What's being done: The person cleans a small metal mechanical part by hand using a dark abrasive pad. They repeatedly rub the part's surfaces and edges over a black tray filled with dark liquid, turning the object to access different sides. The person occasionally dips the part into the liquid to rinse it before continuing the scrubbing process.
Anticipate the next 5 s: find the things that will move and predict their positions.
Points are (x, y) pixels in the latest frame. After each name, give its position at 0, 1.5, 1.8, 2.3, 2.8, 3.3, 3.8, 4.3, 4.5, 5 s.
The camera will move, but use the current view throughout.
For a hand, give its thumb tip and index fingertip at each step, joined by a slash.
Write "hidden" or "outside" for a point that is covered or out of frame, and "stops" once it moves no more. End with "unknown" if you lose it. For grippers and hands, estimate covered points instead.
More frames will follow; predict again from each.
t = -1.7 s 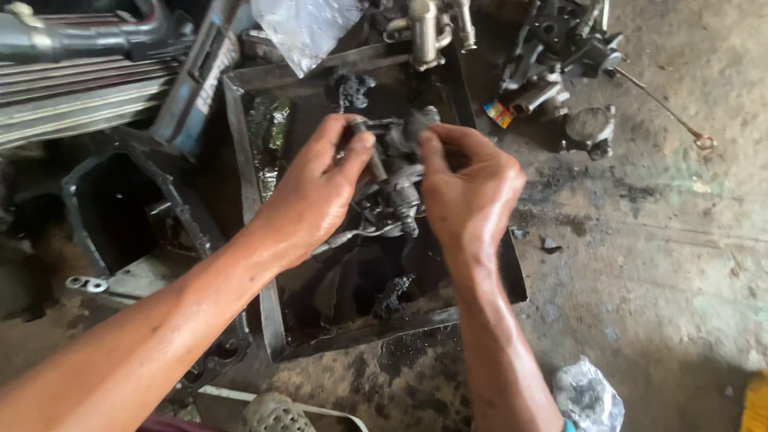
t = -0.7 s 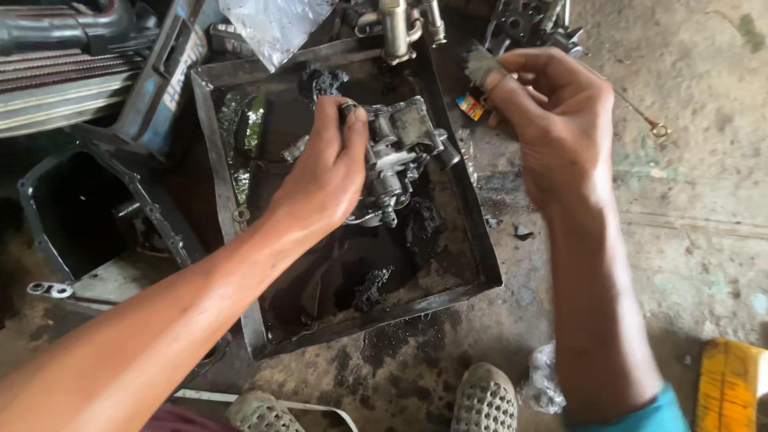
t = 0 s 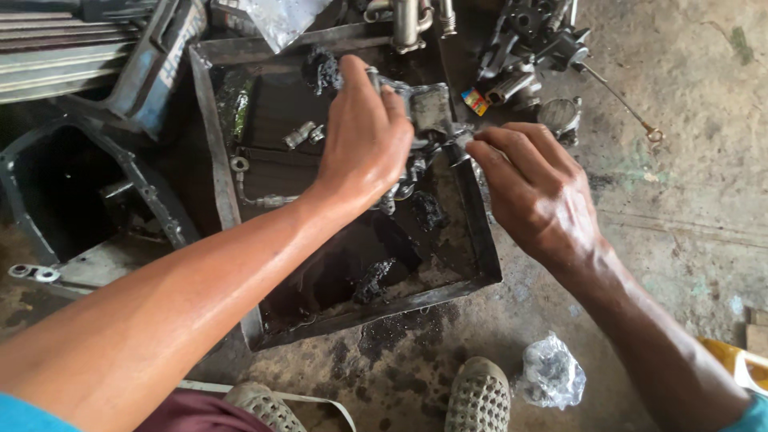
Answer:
metal engine housing with attached pipe: (406, 134) (423, 133) (428, 129) (437, 136) (438, 132) (447, 141) (437, 133) (429, 129) (428, 130) (409, 133)
flat dark gray abrasive scraper: (466, 144) (485, 87) (493, 88) (494, 111) (500, 94) (496, 122) (512, 119) (481, 83) (471, 101) (468, 71)
left hand: (389, 89)/(371, 85) (422, 89)/(402, 67) (422, 91)/(401, 68) (438, 104)/(412, 64) (440, 100)/(420, 64) (455, 108)/(438, 81) (429, 96)/(408, 66) (440, 81)/(417, 96) (431, 63)/(405, 77) (412, 61)/(386, 76)
right hand: (494, 164)/(473, 143) (491, 96)/(485, 76) (500, 106)/(490, 96) (507, 114)/(498, 101) (509, 117)/(499, 107) (507, 116)/(496, 98) (514, 134)/(513, 115) (484, 86)/(487, 84) (472, 114)/(472, 106) (464, 84)/(471, 88)

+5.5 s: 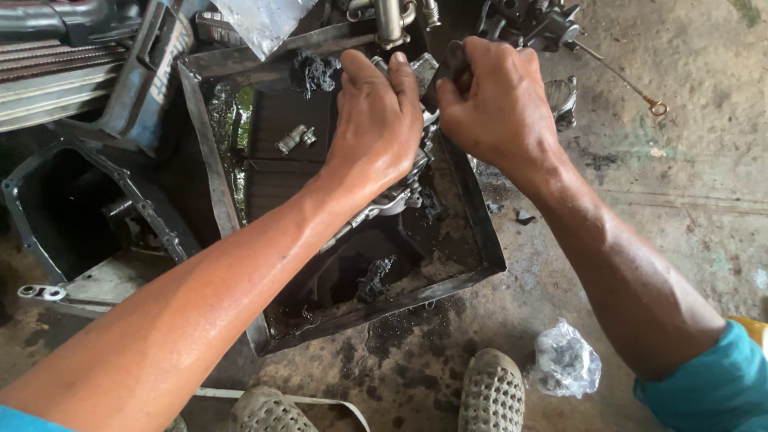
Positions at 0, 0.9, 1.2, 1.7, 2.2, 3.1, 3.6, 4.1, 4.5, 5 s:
metal engine housing with attached pipe: (401, 132) (400, 134) (417, 127) (427, 131) (430, 134) (436, 138) (429, 133) (411, 139) (415, 138) (397, 132)
flat dark gray abrasive scraper: (449, 67) (452, 83) (460, 63) (477, 55) (482, 59) (482, 70) (493, 69) (490, 71) (461, 116) (500, 108)
left hand: (408, 60)/(379, 76) (400, 73)/(374, 85) (413, 83)/(385, 94) (422, 104)/(401, 120) (427, 105)/(403, 117) (438, 111)/(408, 122) (429, 110)/(402, 121) (400, 83)/(387, 99) (404, 81)/(388, 86) (384, 75)/(365, 80)
right hand: (445, 79)/(463, 86) (456, 91)/(453, 90) (468, 69)/(471, 68) (471, 57)/(474, 64) (476, 62)/(477, 68) (480, 74)/(480, 78) (487, 69)/(485, 74) (492, 79)/(489, 73) (467, 129)/(467, 128) (496, 115)/(494, 116)

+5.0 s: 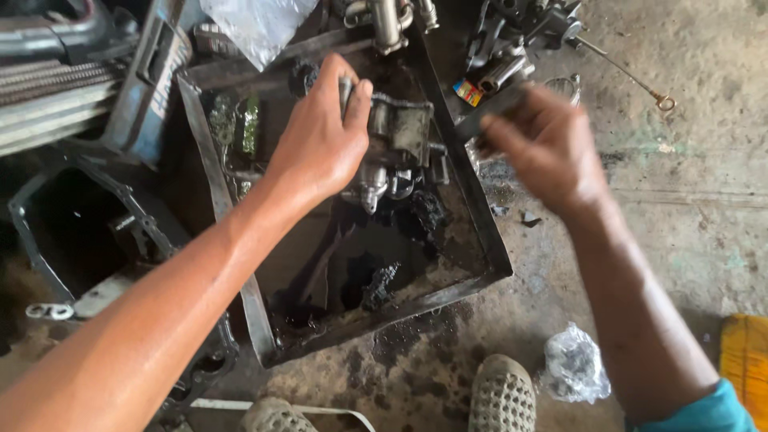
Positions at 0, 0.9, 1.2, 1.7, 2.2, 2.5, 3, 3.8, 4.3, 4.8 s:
metal engine housing with attached pipe: (386, 142) (389, 162) (385, 172) (375, 172) (371, 176) (366, 178) (367, 180) (378, 174) (393, 166) (403, 167)
flat dark gray abrasive scraper: (492, 112) (490, 147) (491, 171) (445, 204) (448, 174) (441, 178) (444, 177) (529, 345) (460, 184) (455, 187)
left hand: (369, 85)/(352, 91) (373, 120)/(359, 131) (384, 151)/(357, 139) (385, 218)/(324, 133) (410, 209)/(339, 115) (405, 206)/(337, 125) (402, 211)/(333, 122) (404, 194)/(349, 62) (417, 191)/(395, 98) (418, 188)/(401, 81)
right hand: (488, 120)/(486, 120) (493, 146)/(490, 155) (490, 168)/(492, 158) (445, 209)/(443, 196) (450, 176)/(455, 165) (445, 181)/(451, 170) (443, 183)/(447, 168) (539, 342)/(506, 336) (493, 204)/(465, 189) (493, 205)/(463, 196)

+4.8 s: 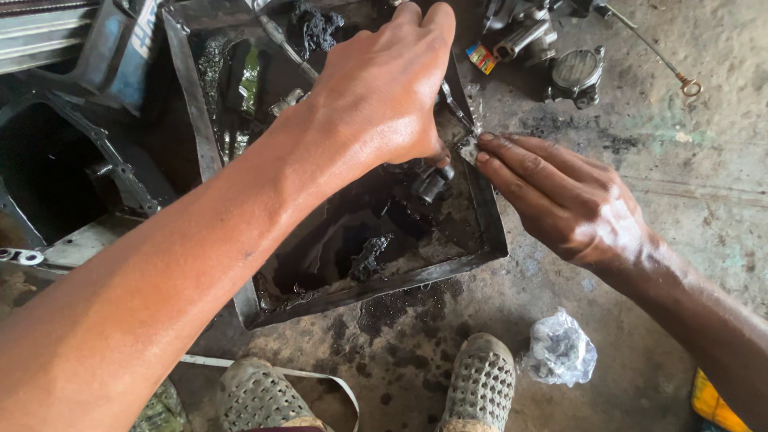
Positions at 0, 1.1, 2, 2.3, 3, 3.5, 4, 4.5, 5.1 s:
metal engine housing with attached pipe: (418, 122) (438, 115) (447, 113) (448, 111) (438, 110) (441, 113) (437, 115) (449, 105) (473, 105)
flat dark gray abrasive scraper: (473, 150) (536, 63) (561, 25) (557, 36) (525, 93) (528, 82) (511, 97) (575, 94) (565, 71)
left hand: (431, 148)/(426, 20) (449, 160)/(491, 8) (473, 96)/(497, 7) (466, 96)/outside (457, 88)/(490, 20) (459, 89)/(500, 10) (449, 92)/(507, 4) (459, 58)/outside (459, 81)/(499, 16)
right hand: (512, 174)/(482, 160) (526, 84)/(520, 71) (546, 45)/(541, 28) (540, 43)/(541, 33) (523, 104)/(521, 93) (514, 99)/(513, 90) (510, 121)/(511, 118) (557, 112)/(549, 107) (544, 108)/(544, 98)

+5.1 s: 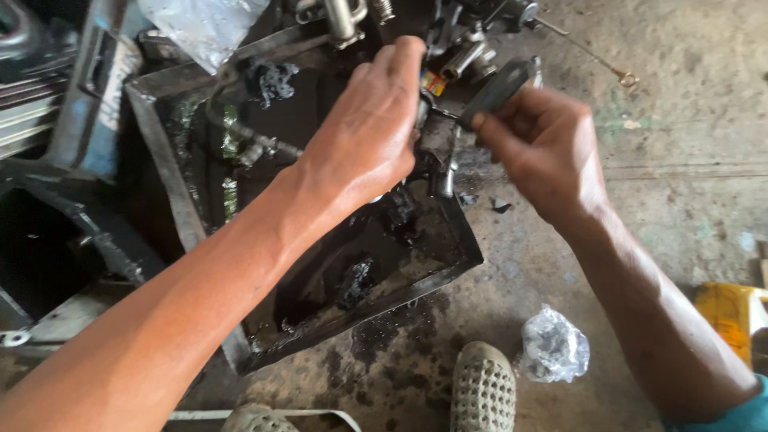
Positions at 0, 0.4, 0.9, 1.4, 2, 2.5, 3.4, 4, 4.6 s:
metal engine housing with attached pipe: (414, 138) (435, 135) (427, 130) (414, 131) (399, 143) (384, 152) (367, 151) (371, 150) (376, 142)
flat dark gray abrasive scraper: (494, 95) (494, 95) (485, 87) (441, 94) (443, 99) (414, 99) (389, 98) (434, 105) (380, 151)
left hand: (398, 118)/(418, 60) (412, 118)/(422, 74) (409, 129)/(412, 76) (391, 127)/(406, 71) (386, 130)/(393, 75) (382, 174)/(364, 88) (334, 175)/(344, 95) (332, 181)/(346, 100) (331, 133)/(341, 105)
right hand: (482, 130)/(482, 120) (482, 116)/(490, 139) (465, 110)/(465, 131) (438, 115)/(445, 127) (432, 102)/(415, 126) (404, 103)/(401, 128) (380, 115)/(383, 128) (415, 123)/(410, 120) (384, 157)/(383, 149)

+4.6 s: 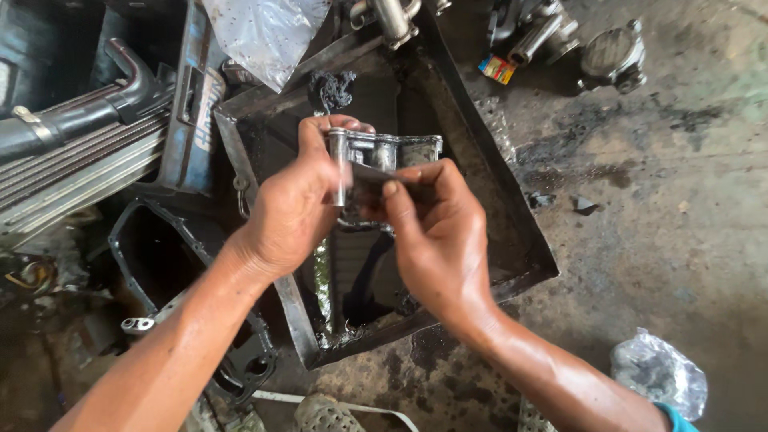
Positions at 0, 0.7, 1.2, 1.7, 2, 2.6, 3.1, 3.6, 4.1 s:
metal engine housing with attached pipe: (384, 170) (379, 180) (373, 182) (337, 195) (341, 197) (349, 195) (345, 174) (364, 197) (378, 203)
flat dark gray abrasive scraper: (386, 181) (355, 175) (359, 172) (362, 169) (364, 171) (361, 164) (434, 202) (488, 402) (418, 165)
left hand: (335, 166)/(350, 134) (303, 121)/(342, 135) (304, 136)/(332, 148) (301, 140)/(334, 150) (307, 137)/(338, 151) (308, 131)/(348, 145) (259, 109)/(315, 121) (290, 117)/(339, 135) (325, 120)/(364, 136)
right hand: (389, 187)/(390, 179) (364, 189)/(361, 169) (352, 194)/(350, 182) (350, 163)/(349, 172) (349, 160)/(348, 167) (357, 154)/(348, 163) (447, 223)/(439, 209) (511, 412)/(481, 386) (439, 170)/(442, 157)

